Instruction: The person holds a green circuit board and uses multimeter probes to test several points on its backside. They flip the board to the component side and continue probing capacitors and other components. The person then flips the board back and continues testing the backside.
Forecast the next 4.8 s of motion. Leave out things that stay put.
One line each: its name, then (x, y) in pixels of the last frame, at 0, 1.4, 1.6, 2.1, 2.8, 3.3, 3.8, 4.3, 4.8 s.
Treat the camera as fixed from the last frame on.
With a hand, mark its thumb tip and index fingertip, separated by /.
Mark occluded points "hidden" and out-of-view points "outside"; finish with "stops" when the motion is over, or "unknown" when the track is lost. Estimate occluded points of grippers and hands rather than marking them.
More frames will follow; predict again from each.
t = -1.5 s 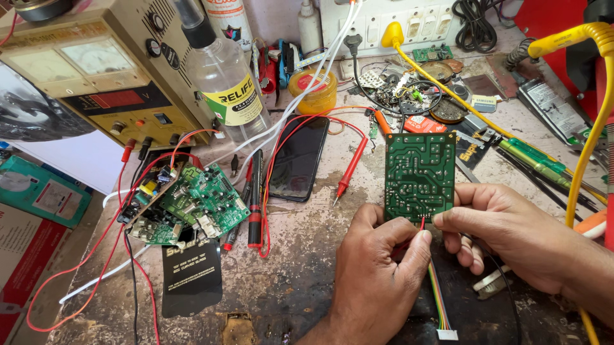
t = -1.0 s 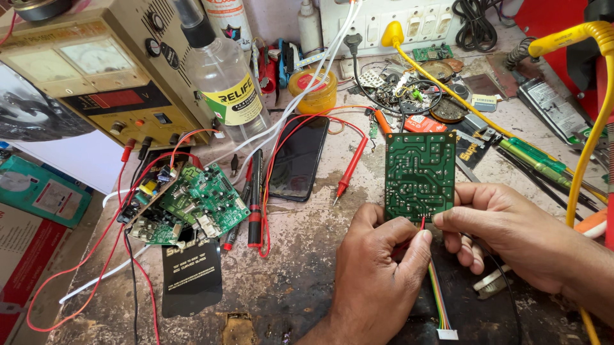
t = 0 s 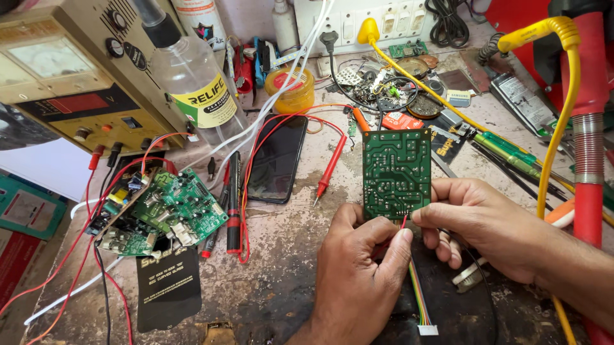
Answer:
left hand: (407, 236)/(402, 232) (403, 236)/(399, 233) (402, 235)/(399, 234) (399, 233)/(397, 231) (395, 237)/(390, 235) (397, 237)/(392, 236) (403, 235)/(399, 232) stops

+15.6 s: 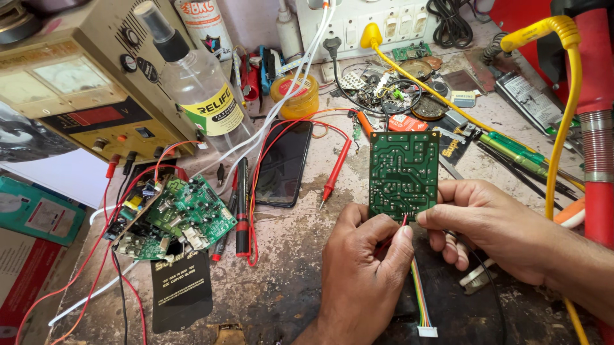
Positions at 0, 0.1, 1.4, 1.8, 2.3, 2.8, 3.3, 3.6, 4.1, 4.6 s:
red multimeter probe: (404, 223) (403, 223) (399, 224) (402, 223) (397, 225) (398, 224) (397, 223) (396, 223) (391, 220) (387, 218)
left hand: (408, 233)/(404, 234) (408, 234)/(403, 234) (403, 232)/(401, 233) (405, 232)/(400, 235) (402, 236)/(394, 236) (403, 233)/(397, 234) (400, 231)/(396, 238) (400, 230)/(395, 237) (396, 225)/(394, 232) (392, 221)/(382, 238)
right hand: (422, 218)/(421, 227) (422, 218)/(420, 228) (422, 218)/(420, 226) (422, 216)/(419, 226) (422, 217)/(420, 228) (423, 218)/(420, 228) (422, 217)/(419, 227) (422, 216)/(419, 227) (425, 219)/(421, 225) (431, 208)/(432, 219)

